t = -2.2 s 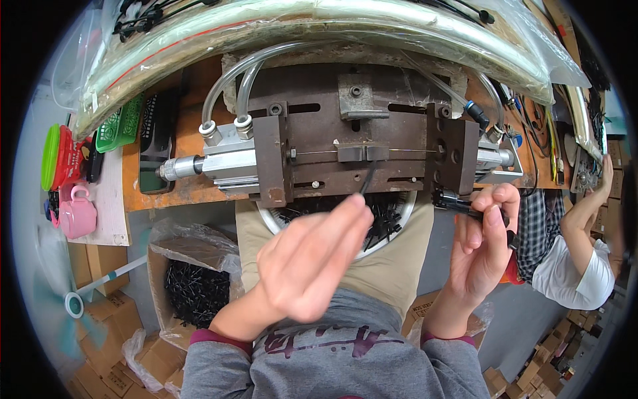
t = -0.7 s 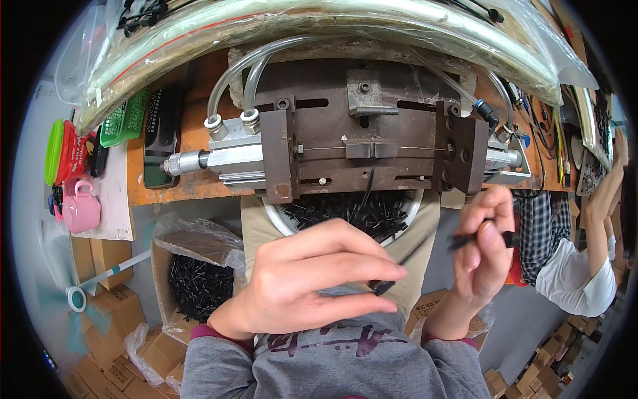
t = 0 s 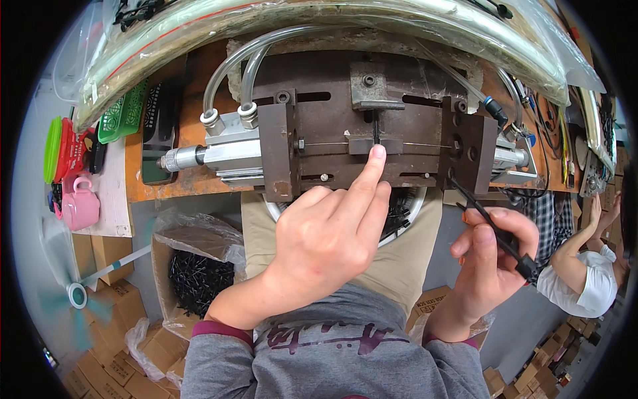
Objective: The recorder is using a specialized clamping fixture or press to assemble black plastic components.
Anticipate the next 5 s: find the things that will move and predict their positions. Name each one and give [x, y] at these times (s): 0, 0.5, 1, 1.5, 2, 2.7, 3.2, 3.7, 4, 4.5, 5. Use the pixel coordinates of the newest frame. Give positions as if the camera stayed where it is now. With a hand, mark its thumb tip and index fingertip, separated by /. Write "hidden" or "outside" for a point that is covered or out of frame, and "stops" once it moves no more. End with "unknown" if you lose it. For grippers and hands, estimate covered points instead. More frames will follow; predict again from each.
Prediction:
black plastic pin with knob: [377, 138] [377, 171] hidden hidden hidden hidden hidden hidden hidden hidden hidden
black plastic pin with knob: [491, 224] [421, 205] [379, 139] hidden hidden hidden hidden hidden hidden hidden hidden
black plastic pin with knob: hidden hidden [488, 237] [463, 231] [377, 133] hidden hidden hidden hidden hidden hidden
black plastic pin with knob: hidden hidden hidden hidden outside [387, 121] [377, 130] [378, 126] [375, 129] hidden hidden
black plastic pin with knob: hidden hidden hidden hidden hidden hidden hidden outside hidden [472, 65] [373, 144]
left hand: [367, 209]/[373, 188] [406, 288]/[416, 249] [368, 211]/[375, 190] [375, 177]/[385, 131] outside [355, 231]/[383, 200] [369, 213]/[374, 191] [368, 210]/[371, 193] [371, 221]/[373, 202] [376, 180]/[395, 95] [372, 233]/[378, 204]
right hand: [475, 230]/[494, 217] [413, 225]/[423, 193] [447, 235]/[483, 179] [435, 249]/[463, 222] [380, 208]/[381, 191] outside outside outside unknown

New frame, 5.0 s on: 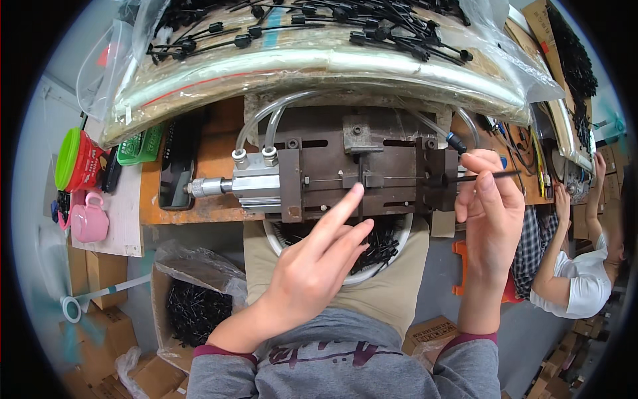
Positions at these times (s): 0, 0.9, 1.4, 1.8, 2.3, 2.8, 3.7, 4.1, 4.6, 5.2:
black plastic pin with knob: [475, 178] [378, 189] [367, 168] [363, 167] [365, 188] hidden hidden hidden hidden hidden
bunch of black plastic pins: hidden hidden [390, 33] outside [471, 51] [431, 189] [435, 222] [470, 215] [438, 242] [432, 236]
black plastic pin with knob: hidden hidden hidden hidden hidden hidden [399, 245] [364, 178] [364, 188] hidden
left hand: [363, 250]/[367, 225] [365, 255]/[373, 229] [362, 234]/[365, 217] [357, 231]/[359, 218] [371, 261]/[370, 231] [360, 254]/[363, 228] [380, 290]/[382, 252] [363, 241]/[364, 223] [384, 257]/[381, 226] [363, 255]/[373, 229]
right hand: [481, 173]/[463, 157] [416, 125]/[412, 113] [407, 37]/[396, 27] [396, 20]/[402, 7] [447, 51]/[447, 42] [427, 191]/[423, 176] [454, 207]/[440, 187] [463, 217]/[480, 193] [424, 240]/[438, 216] [416, 229]/[425, 193]

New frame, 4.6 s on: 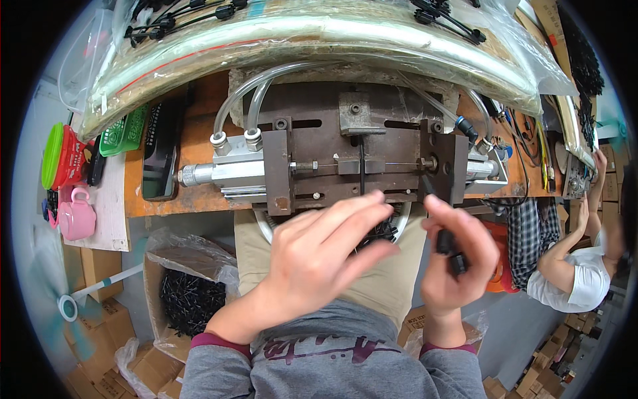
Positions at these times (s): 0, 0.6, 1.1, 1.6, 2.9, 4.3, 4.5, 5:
bunch of black plastic pins: [445, 237] [437, 230] [454, 239] [378, 192] hidden hidden hidden hidden
black plastic pin with knob: hidden [375, 190] [363, 153] [361, 183] hidden hidden hidden hidden
left hand: [384, 251]/[382, 217] [360, 249]/[373, 221] [355, 226]/[361, 205] [341, 254]/[349, 233] [321, 266]/[318, 266] [320, 272]/[324, 266] [323, 272]/[326, 265] [327, 271]/[328, 267]
right hand: [428, 233]/[446, 210] [419, 221]/[432, 183] [422, 263]/[487, 180] [374, 235]/[382, 215] [356, 267]/[380, 237] [337, 225]/[350, 188] [345, 234]/[350, 192] [445, 117]/[455, 98]

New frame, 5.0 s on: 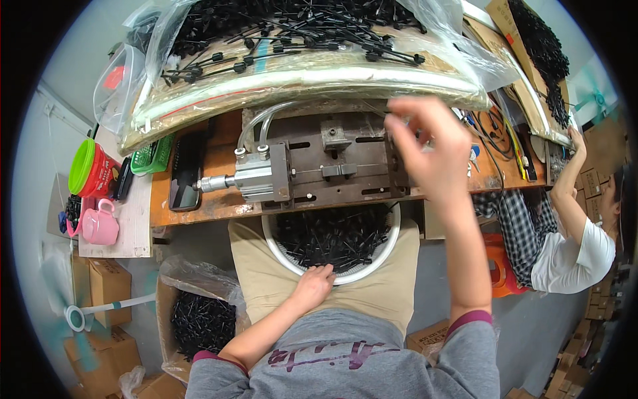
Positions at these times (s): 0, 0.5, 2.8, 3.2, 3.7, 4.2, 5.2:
bunch of black plastic pins: hidden [379, 55] [411, 184] [404, 200] [408, 186] [411, 183] hidden
black plastic pin with knob: hidden hidden hidden [380, 200] [342, 165] [342, 179] hidden
left hand: [331, 285]/[331, 280] [334, 286]/[336, 278] [341, 219]/[345, 201] [360, 231]/[366, 204] [345, 220]/[347, 201] [366, 252]/[372, 226] [386, 201]/[373, 191]
right hand: [392, 123]/[396, 109] [393, 58]/[375, 41] [403, 178]/[394, 180] [383, 193]/[382, 196] [400, 186]/[393, 177] [402, 182]/[389, 175] [451, 172]/[447, 133]

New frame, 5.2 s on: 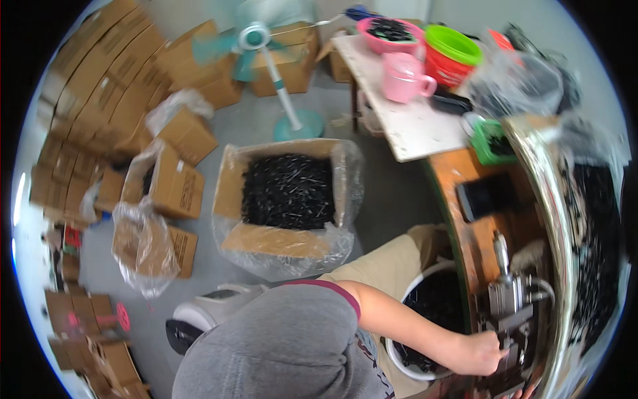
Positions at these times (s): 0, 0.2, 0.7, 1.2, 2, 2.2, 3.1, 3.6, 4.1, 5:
black plastic pin with knob: hidden hidden hidden [519, 357] [519, 345] [534, 354] hidden hidden hidden hidden
black plastic pin with knob: hidden hidden hidden hidden hidden [563, 320] [501, 343] [509, 340] hidden hidden
bunch of black plastic pins: hidden hidden hidden hidden hidden hidden [590, 311] [579, 356] [501, 385] [515, 370]
left hand: [473, 373]/[479, 361] [471, 371]/[480, 362] [555, 316]/[555, 305] [580, 259]/[580, 254] [575, 309]/[579, 307] [555, 316]/[574, 304] [464, 365]/[476, 358] [471, 365]/[486, 355] [475, 365]/[497, 366] [483, 375]/[503, 376]
right hand: outside [527, 396]/[537, 388] [523, 380]/[546, 378] [481, 368]/[494, 366] [477, 361]/[492, 359] [557, 343]/[566, 342] [584, 305]/[591, 301] [585, 350]/[569, 348] [512, 378]/[501, 369] [522, 367]/[520, 361]

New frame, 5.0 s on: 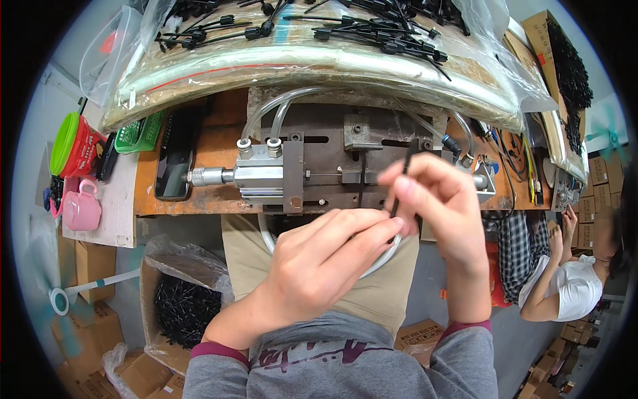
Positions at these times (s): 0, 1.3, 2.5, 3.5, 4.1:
bunch of black plastic pins: hidden [402, 39] [451, 31] [462, 142] [451, 197]
black plastic pin with knob: hidden hidden hidden [365, 193] [362, 173]
left hand: [376, 246]/[391, 221] [362, 245]/[366, 228] [359, 292]/[366, 267] [364, 252]/[366, 231] [372, 240]/[373, 210]
right hand: [400, 177]/[392, 171] [423, 51]/[404, 29] [443, 39]/[443, 24] [454, 151]/[436, 143] [433, 214]/[422, 206]

